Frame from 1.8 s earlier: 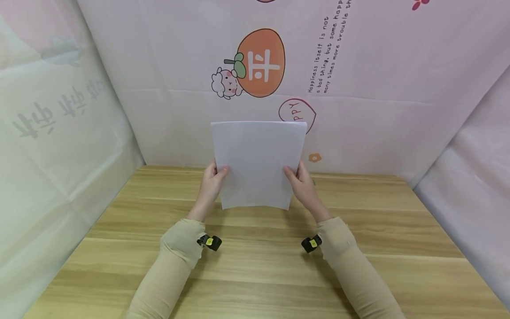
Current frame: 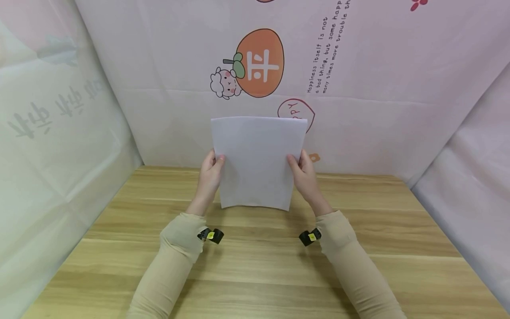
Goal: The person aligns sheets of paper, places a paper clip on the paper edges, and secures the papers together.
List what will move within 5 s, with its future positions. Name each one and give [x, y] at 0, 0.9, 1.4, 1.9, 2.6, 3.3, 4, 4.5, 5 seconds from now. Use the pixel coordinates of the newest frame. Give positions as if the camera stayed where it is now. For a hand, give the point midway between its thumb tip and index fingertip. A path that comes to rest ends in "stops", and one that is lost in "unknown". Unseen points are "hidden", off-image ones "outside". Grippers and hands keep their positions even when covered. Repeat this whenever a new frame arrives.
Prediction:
left hand: [228, 150] [229, 150] [227, 144] [227, 141] [226, 138] [227, 139] [227, 135] [226, 133] [227, 130]
right hand: [294, 150] [293, 150] [295, 144] [297, 139] [298, 137] [298, 136] [299, 131] [299, 129] [302, 126]

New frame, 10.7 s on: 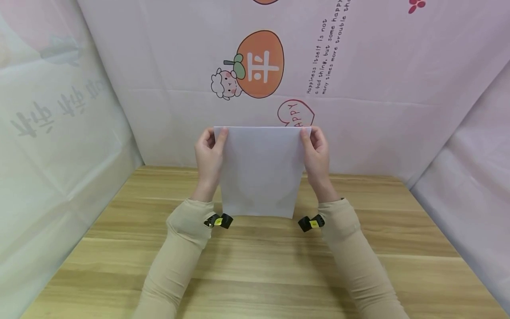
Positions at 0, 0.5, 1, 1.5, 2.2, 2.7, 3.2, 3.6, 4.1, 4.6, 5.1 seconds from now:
right hand: [307, 130] [309, 133] [312, 138] [312, 142] [313, 146] [313, 153] [310, 163] [307, 169] [307, 171] [311, 175] [313, 178]

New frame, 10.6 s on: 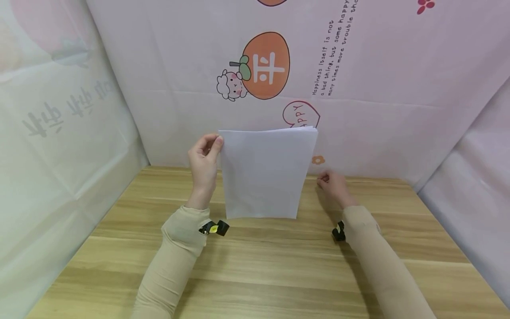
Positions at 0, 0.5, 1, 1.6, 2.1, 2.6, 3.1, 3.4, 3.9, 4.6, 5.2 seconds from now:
small paper clip: hidden hidden hidden hidden hidden hidden hidden hidden hidden [283, 145] [274, 138]
right hand: [324, 181] [322, 177] [321, 173] [322, 171] [321, 171] [320, 169] [315, 166] [310, 161] [300, 151] [289, 146] [280, 138]

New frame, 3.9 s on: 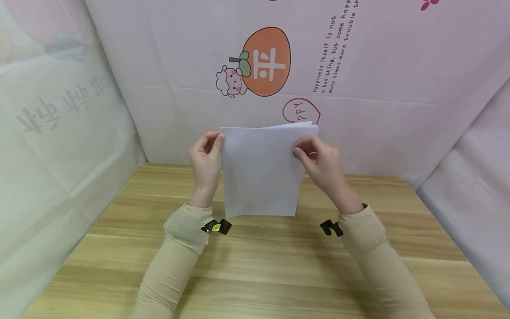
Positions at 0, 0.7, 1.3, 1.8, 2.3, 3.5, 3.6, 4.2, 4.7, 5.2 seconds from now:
small paper clip: hidden [284, 144] [275, 136] [268, 132] [265, 130] [256, 128] stops
left hand: [229, 135] [229, 135] [230, 135] [234, 135] [238, 136] [241, 137] stops
right hand: [301, 149] [290, 144] [281, 137] [275, 130] [272, 124] [263, 121] [264, 121] [261, 123] stops

